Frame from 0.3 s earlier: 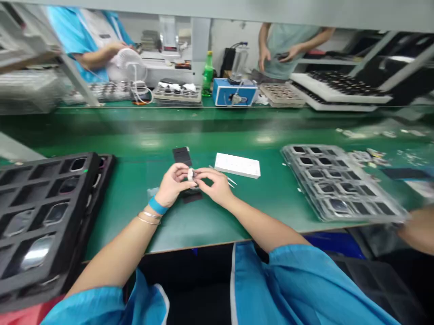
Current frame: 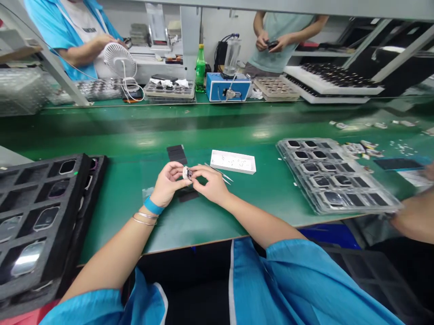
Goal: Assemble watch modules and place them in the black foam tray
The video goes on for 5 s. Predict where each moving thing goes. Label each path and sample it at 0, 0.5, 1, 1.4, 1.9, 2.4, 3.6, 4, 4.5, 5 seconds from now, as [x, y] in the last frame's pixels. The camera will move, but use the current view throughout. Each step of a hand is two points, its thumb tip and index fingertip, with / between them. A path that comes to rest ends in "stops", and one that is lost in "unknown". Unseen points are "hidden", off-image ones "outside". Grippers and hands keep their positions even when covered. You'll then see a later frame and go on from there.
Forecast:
silver smartwatch module with yellow-edged battery: [187, 173] [184, 171] [187, 174] [189, 173] [190, 175] [189, 175] [183, 170] [192, 180] [189, 183] [184, 183]
left hand: [192, 182]/[180, 167] [184, 175]/[180, 163] [189, 180]/[183, 165] [190, 179]/[183, 164] [190, 179]/[182, 164] [190, 182]/[183, 164] [183, 174]/[177, 162] [191, 180]/[192, 169] [193, 181]/[191, 177] [187, 181]/[188, 178]
right hand: [192, 178]/[191, 180] [223, 154]/[218, 156] [195, 174]/[193, 176] [195, 172]/[193, 175] [194, 174]/[193, 175] [194, 175]/[193, 176] [192, 181]/[194, 174] [195, 173]/[192, 167] [194, 175]/[191, 164] [199, 190]/[197, 192]

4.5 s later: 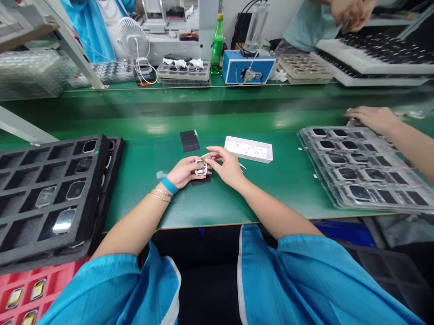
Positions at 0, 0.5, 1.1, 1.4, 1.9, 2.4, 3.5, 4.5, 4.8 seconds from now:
right hand: [207, 160]/[204, 149] [210, 176]/[208, 178] [209, 174]/[209, 178] [209, 166]/[210, 168] [203, 171]/[207, 170] [203, 171]/[206, 168] [203, 161]/[201, 161] [200, 170]/[198, 154] [201, 170]/[198, 156]

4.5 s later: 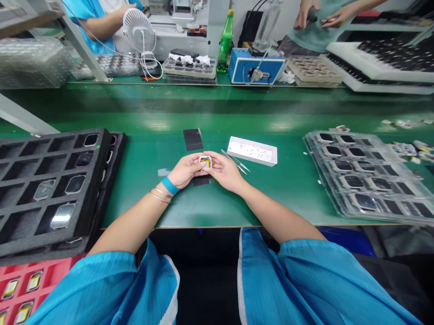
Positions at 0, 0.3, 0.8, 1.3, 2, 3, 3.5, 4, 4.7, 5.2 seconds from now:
silver smartwatch module with yellow-edged battery: [205, 163] [206, 164] [202, 160] [203, 158] [186, 148] hidden hidden hidden hidden [26, 223]
silver smartwatch module with yellow-edged battery: [342, 128] [342, 128] [342, 128] [342, 128] [342, 128] [342, 128] [342, 128] [324, 125] [304, 110] [214, 144]
left hand: [210, 163]/[210, 157] [209, 163]/[210, 156] [204, 158]/[206, 148] [202, 159]/[205, 146] [195, 155]/[189, 137] unknown
right hand: [203, 169]/[201, 154] [204, 170]/[201, 155] [209, 161]/[211, 145] [213, 156]/[214, 146] [214, 155]/[216, 146] [217, 151]/[216, 142] [247, 126]/[244, 117] [324, 120]/[331, 116] [299, 112]/[305, 105] [213, 155]/[210, 139]

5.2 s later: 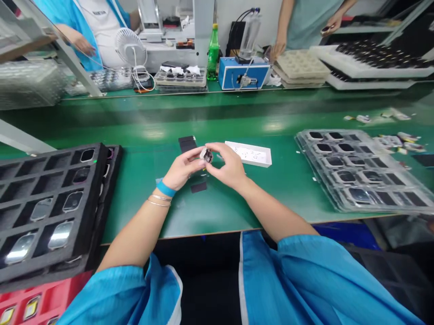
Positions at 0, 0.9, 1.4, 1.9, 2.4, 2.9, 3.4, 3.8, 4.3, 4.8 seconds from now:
silver smartwatch module with yellow-edged battery: [206, 155] [204, 161] [200, 155] [203, 160] [205, 163] [199, 157] [205, 165] [209, 170] [206, 171] [190, 174]
left hand: [206, 163]/[206, 149] [211, 172]/[203, 155] [200, 159]/[195, 147] [206, 165]/[198, 150] [209, 169]/[201, 153] [199, 159]/[192, 150] [205, 164]/[201, 157] [208, 169]/[209, 161] [211, 171]/[209, 165] [198, 169]/[195, 167]
right hand: [208, 162]/[204, 148] [208, 164]/[206, 168] [234, 148]/[229, 149] [213, 157]/[212, 158] [209, 163]/[209, 166] [204, 171]/[203, 163] [214, 157]/[212, 149] [214, 160]/[210, 155] [210, 162]/[205, 157] [205, 182]/[204, 182]

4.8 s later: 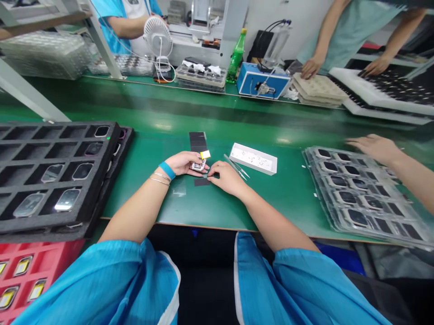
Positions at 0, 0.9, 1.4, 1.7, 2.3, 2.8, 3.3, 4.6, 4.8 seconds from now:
silver smartwatch module with yellow-edged battery: [198, 165] [200, 168] [205, 169] [206, 170] [206, 168] [207, 168] [210, 167] [210, 160] [210, 160]
left hand: [205, 163]/[202, 160] [206, 165]/[204, 162] [210, 166]/[207, 162] [210, 167]/[208, 162] [210, 165]/[207, 161] [212, 165]/[211, 161] [216, 169]/[212, 162] [217, 162]/[217, 158] [217, 162]/[216, 157]
right hand: [209, 177]/[208, 178] [211, 172]/[213, 175] [211, 169]/[215, 169] [210, 169]/[215, 167] [210, 168]/[211, 166] [212, 159]/[215, 158] [215, 158]/[214, 159] [209, 166]/[210, 154] [208, 165]/[210, 153]

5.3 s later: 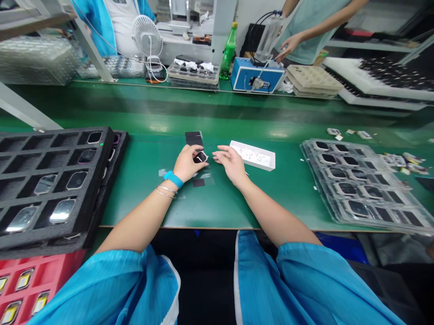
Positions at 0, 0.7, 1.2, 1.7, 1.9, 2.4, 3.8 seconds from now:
silver smartwatch module with yellow-edged battery: [200, 157] [199, 156] [168, 151] [31, 146] [48, 155] hidden [86, 127]
left hand: [206, 164]/[204, 150] [202, 163]/[198, 151] [176, 157]/[167, 145] [63, 155]/[48, 150] [70, 159]/[58, 157] [73, 140]/[56, 148] [195, 150]/[195, 145]
right hand: [215, 153]/[217, 148] [214, 157]/[214, 149] [213, 159]/[215, 151] [211, 160]/[213, 153] [211, 159]/[213, 153] [213, 158]/[210, 153] [304, 133]/[309, 132]

